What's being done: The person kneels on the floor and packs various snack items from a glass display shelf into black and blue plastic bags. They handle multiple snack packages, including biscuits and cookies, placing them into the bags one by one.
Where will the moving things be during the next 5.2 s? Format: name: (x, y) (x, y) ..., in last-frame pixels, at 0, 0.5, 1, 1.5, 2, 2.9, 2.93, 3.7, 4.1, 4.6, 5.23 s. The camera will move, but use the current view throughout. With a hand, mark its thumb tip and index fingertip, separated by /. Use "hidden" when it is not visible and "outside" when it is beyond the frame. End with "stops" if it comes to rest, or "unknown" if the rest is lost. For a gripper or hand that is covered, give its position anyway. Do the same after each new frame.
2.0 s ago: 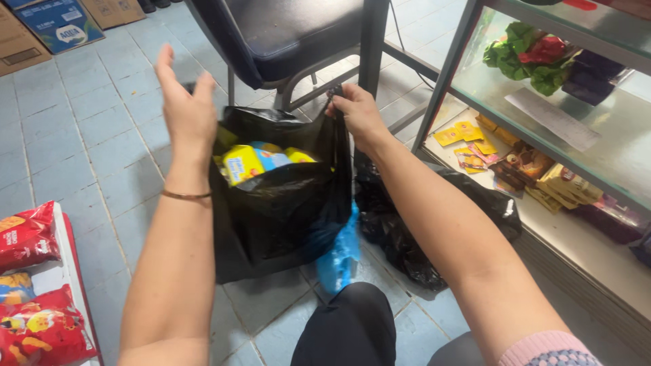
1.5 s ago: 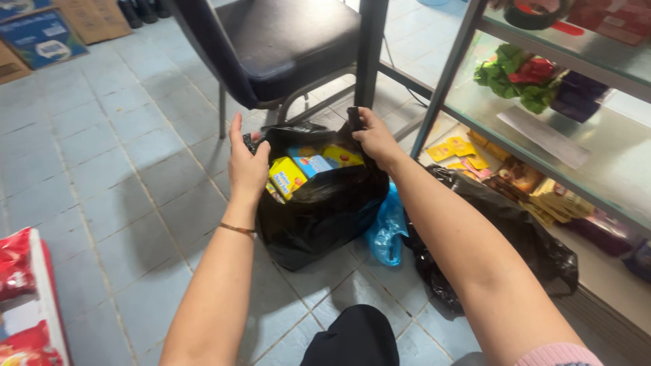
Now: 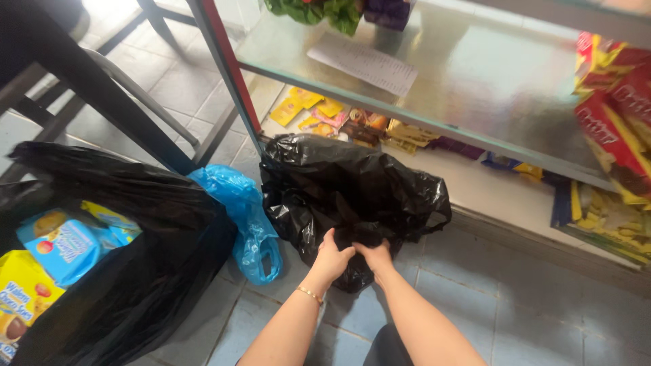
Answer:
empty black plastic bag: (351, 201) (353, 203) (357, 185) (368, 252) (459, 257) (498, 275) (506, 275) (491, 312) (470, 274) (459, 277) (484, 287)
stack of red Better biscuit packs: (618, 132) (618, 132) (618, 132) (618, 132) (618, 132) (618, 132) (618, 132) (618, 132) (618, 132) (618, 132) (639, 126)
left hand: (354, 248)/(330, 224) (348, 257)/(334, 240) (346, 212)/(334, 203) (333, 229)/(316, 208) (358, 260)/(366, 254) (380, 238)/(381, 224) (384, 237)/(383, 221) (419, 249)/(436, 221) (406, 230)/(418, 214) (412, 214)/(410, 194) (419, 208)/(428, 186)
right hand: (355, 244)/(368, 234) (419, 222)/(446, 232) (446, 167)/(422, 165) (381, 171)/(363, 144) (564, 204)/(558, 188) (616, 265)/(600, 252) (618, 264)/(601, 252) (537, 272)/(527, 263) (440, 293)/(431, 286) (402, 260)/(394, 249) outside

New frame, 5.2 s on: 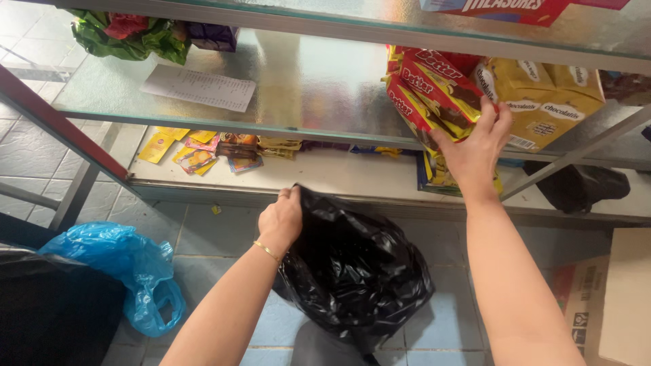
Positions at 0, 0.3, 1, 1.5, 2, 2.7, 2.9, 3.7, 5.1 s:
empty black plastic bag: (354, 264) (356, 255) (360, 262) (339, 235) stops
stack of red Better biscuit packs: (437, 97) (441, 92) (430, 97) (322, 135) (109, 224) outside outside outside hidden
left hand: (289, 212)/(293, 190) (286, 217)/(283, 199) (300, 236)/(304, 207) (284, 194)/(250, 161) (60, 303)/outside outside outside outside (396, 63)/(394, 61)
right hand: (436, 133)/(487, 97) (430, 133)/(483, 99) (429, 138)/(463, 119) (331, 191)/(374, 163) (105, 315)/(150, 270) outside outside outside (397, 80)/(399, 78)

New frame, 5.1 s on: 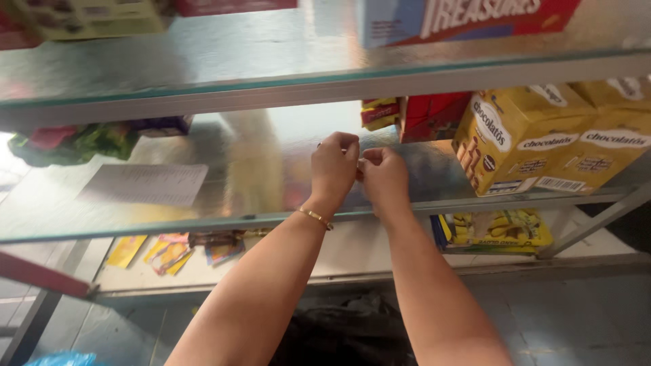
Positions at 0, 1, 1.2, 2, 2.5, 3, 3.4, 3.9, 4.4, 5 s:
red Better biscuit pack: (379, 106) (379, 106) (343, 107) (300, 140) (246, 222) outside outside outside hidden hidden
red Better biscuit pack: (379, 114) (379, 114) (374, 113) (374, 160) (346, 177) outside outside outside hidden outside
red Better biscuit pack: (380, 123) (380, 123) (381, 135) (360, 197) (302, 228) outside outside outside stops
left hand: (354, 142)/(353, 140) (358, 129)/(353, 135) (361, 141)/(358, 142) (331, 159)/(312, 128) (257, 214)/(242, 189) outside outside outside outside outside
right hand: (361, 158)/(364, 155) (375, 148)/(393, 141) (367, 145)/(409, 130) (340, 211)/(385, 174) (344, 216)/(388, 191) outside outside outside outside outside

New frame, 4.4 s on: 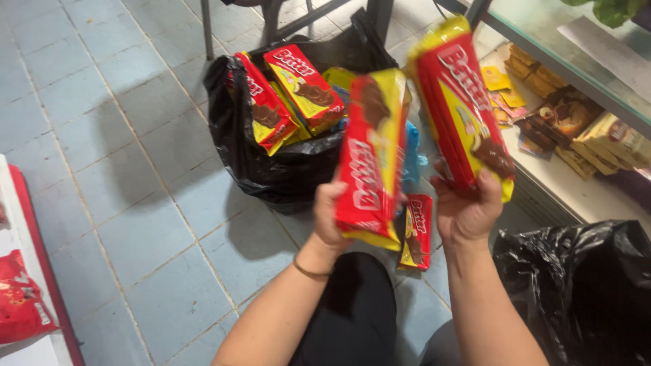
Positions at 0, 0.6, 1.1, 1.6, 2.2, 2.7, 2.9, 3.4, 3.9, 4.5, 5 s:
black plastic bag filled with snacks: (295, 122) (295, 122) (295, 122) (305, 149) (303, 129) (271, 118) (271, 118) (271, 118) (271, 118) (271, 118) (291, 126)
red Better biscuit pack: (372, 158) (314, 80) (294, 89) (312, 88) (382, 92) (362, 79) (361, 71) (368, 84) hidden hidden hidden
red Better biscuit pack: (461, 107) (367, 79) (308, 60) (299, 65) (282, 73) (282, 73) (282, 73) (282, 73) (282, 73) hidden hidden
red Better biscuit pack: (415, 232) (415, 232) (415, 232) (415, 232) (415, 232) (415, 232) (415, 232) (453, 181) (334, 79) (314, 70) (314, 70)
left hand: (340, 189)/(373, 159) (301, 85)/(320, 68) (278, 96)/(292, 84) (290, 83)/(300, 66) (366, 66)/(367, 68) (397, 105)/(377, 72) (386, 109)/(372, 70) (385, 149)/(385, 104) (395, 164)/(380, 123) (299, 105)/(284, 87) (246, 102)/(215, 68)
right hand: (486, 171)/(471, 147) (383, 93)/(377, 97) (336, 136)/(354, 108) (363, 63)/(366, 67) (393, 61)/(392, 26) (463, 85)/(470, 70) (412, 182)/(428, 168) (466, 187)/(478, 179) (327, 85)/(331, 69) (351, 51)/(366, 28) (366, 72)/(377, 69)

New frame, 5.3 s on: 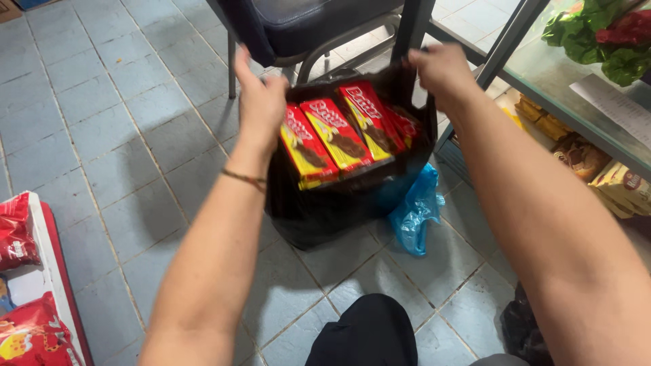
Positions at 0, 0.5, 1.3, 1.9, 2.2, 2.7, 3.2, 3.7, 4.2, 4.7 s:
black plastic bag filled with snacks: (348, 161) (309, 141) (315, 150) stops
blue plastic bag: (417, 210) (417, 210) (417, 210) (417, 210) (442, 133) (413, 139) (416, 139) (483, 187) (640, 302) outside
left hand: (277, 75)/(240, 41) (263, 92)/(218, 60) (426, 201)/(419, 191) (383, 235)/(372, 220) (373, 240)/(363, 225) (371, 244)/(364, 226) (368, 249)/(357, 235) (426, 231)/(411, 222) (512, 252)/(558, 208) outside
right hand: (415, 57)/(413, 69) (378, 70)/(369, 52) (428, 212)/(416, 210) (414, 207)/(425, 187) (408, 196)/(428, 174) (406, 190)/(404, 182) (405, 195)/(401, 189) (495, 237)/(492, 239) outside outside

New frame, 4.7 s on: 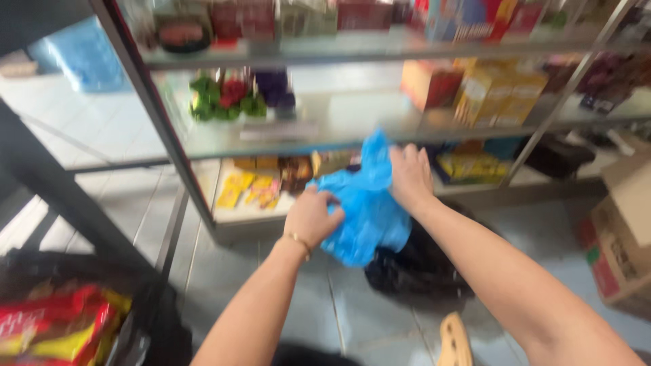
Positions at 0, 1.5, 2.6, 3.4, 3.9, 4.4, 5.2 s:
empty black plastic bag: (419, 266) (419, 266) (419, 266) (419, 266) (443, 262) (477, 246) (490, 233)
blue plastic bag: (364, 208) (345, 185) (346, 230) (373, 214) (321, 225) (347, 232) (355, 211)
left hand: (338, 210)/(336, 204) (329, 199)/(319, 172) (303, 214)/(305, 208) (304, 203)/(304, 190) (309, 214)/(300, 207) (333, 228)/(326, 207) (330, 208)/(313, 200)
right hand: (393, 174)/(393, 155) (369, 181)/(366, 170) (389, 213)/(379, 212) (424, 207)/(420, 214) (385, 243)/(378, 240) (482, 245)/(480, 244) (348, 180)/(359, 169)

